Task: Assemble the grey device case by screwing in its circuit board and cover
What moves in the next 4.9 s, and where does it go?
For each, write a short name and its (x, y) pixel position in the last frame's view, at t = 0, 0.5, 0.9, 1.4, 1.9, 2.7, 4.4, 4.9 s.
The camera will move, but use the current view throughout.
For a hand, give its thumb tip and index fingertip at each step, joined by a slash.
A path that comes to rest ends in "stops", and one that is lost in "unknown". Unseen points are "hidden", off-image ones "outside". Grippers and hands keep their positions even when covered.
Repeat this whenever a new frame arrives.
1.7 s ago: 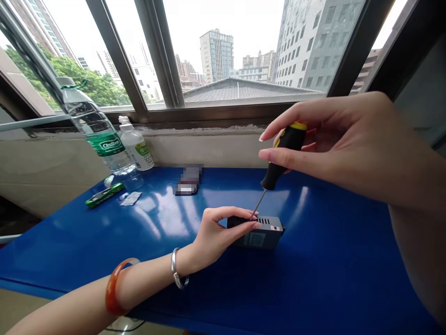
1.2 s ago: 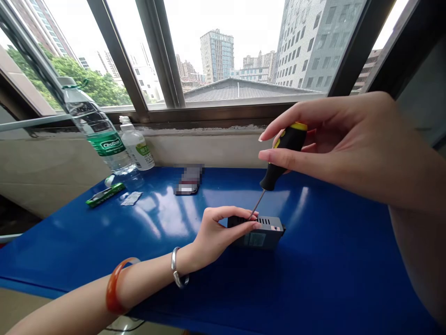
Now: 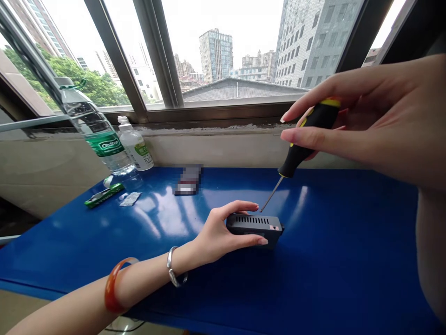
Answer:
black and yellow screwdriver: (298, 151) (298, 168) (295, 171) (291, 172) (287, 172) (281, 172) (287, 176) (286, 178)
left hand: (265, 241)/(258, 211) (265, 240)/(255, 228) stops
right hand: (290, 140)/(285, 125) (287, 164)/(280, 149) (285, 168)/(275, 151) (277, 169)/(273, 156) unknown

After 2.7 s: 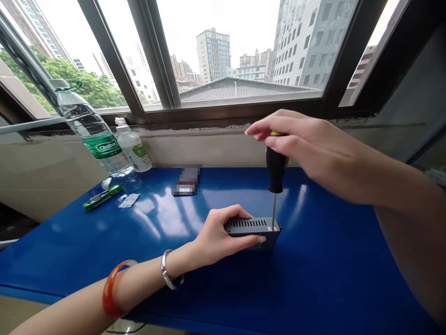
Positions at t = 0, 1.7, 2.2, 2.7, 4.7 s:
black and yellow screwdriver: (277, 173) (283, 177) (281, 179) hidden (284, 178)
right hand: (266, 139)/(250, 145) (275, 163)/(251, 142) (271, 155)/(245, 145) unknown

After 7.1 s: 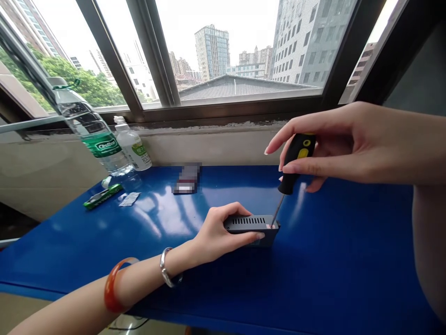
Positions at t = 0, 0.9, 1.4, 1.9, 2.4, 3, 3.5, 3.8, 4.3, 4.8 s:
black and yellow screwdriver: (291, 174) (293, 171) (311, 140) (308, 233) (298, 237) (303, 244) stops
grey vented device case: (252, 230) (253, 229) (256, 231) (260, 223) (263, 226) (258, 226) stops
left hand: (263, 236)/(252, 224) (262, 236)/(252, 223) (260, 237)/(246, 223) (257, 241)/(254, 223) (267, 253)/(263, 230) (258, 247)/(259, 229) (225, 306)/(230, 289) (230, 319)/(237, 300) (226, 325)/(236, 306) (225, 325)/(236, 305)
right hand: (289, 173)/(271, 156) (278, 163)/(276, 149) (303, 131)/(307, 129) (313, 256)/(299, 239) (310, 275)/(293, 253) (309, 285)/(298, 261) outside/(325, 306) (320, 331)/(329, 313) outside/(325, 318) outside/(319, 317)

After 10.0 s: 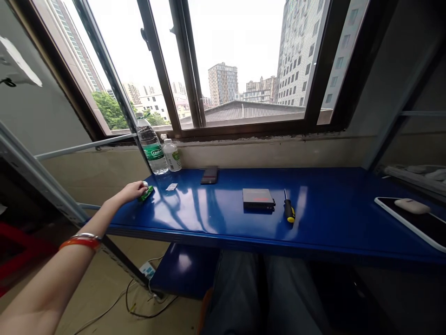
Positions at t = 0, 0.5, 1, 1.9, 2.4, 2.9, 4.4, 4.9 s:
black and yellow screwdriver: (289, 209) (289, 209) (289, 209) (291, 207) (298, 163) (285, 150) (262, 127) (218, 180)
grey vented device case: (259, 199) (259, 199) (259, 199) (259, 199) (261, 195) (256, 182) (257, 173) (252, 172)
small dark grey gadget: hidden (139, 187) outside outside hidden hidden hidden hidden

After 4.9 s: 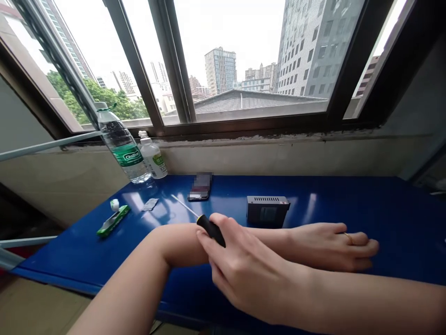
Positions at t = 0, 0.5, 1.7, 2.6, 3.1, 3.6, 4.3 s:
black and yellow screwdriver: (208, 226) (247, 198) (293, 154) stops
grey vented device case: (268, 211) (268, 211) (266, 197) stops
left hand: (354, 254)/(362, 258) (298, 221)/(300, 217) (267, 211)/(260, 204) stops
right hand: (217, 259)/(202, 229) (242, 244)/(239, 219) (277, 141)/(296, 151) (278, 144)/(291, 152) unknown

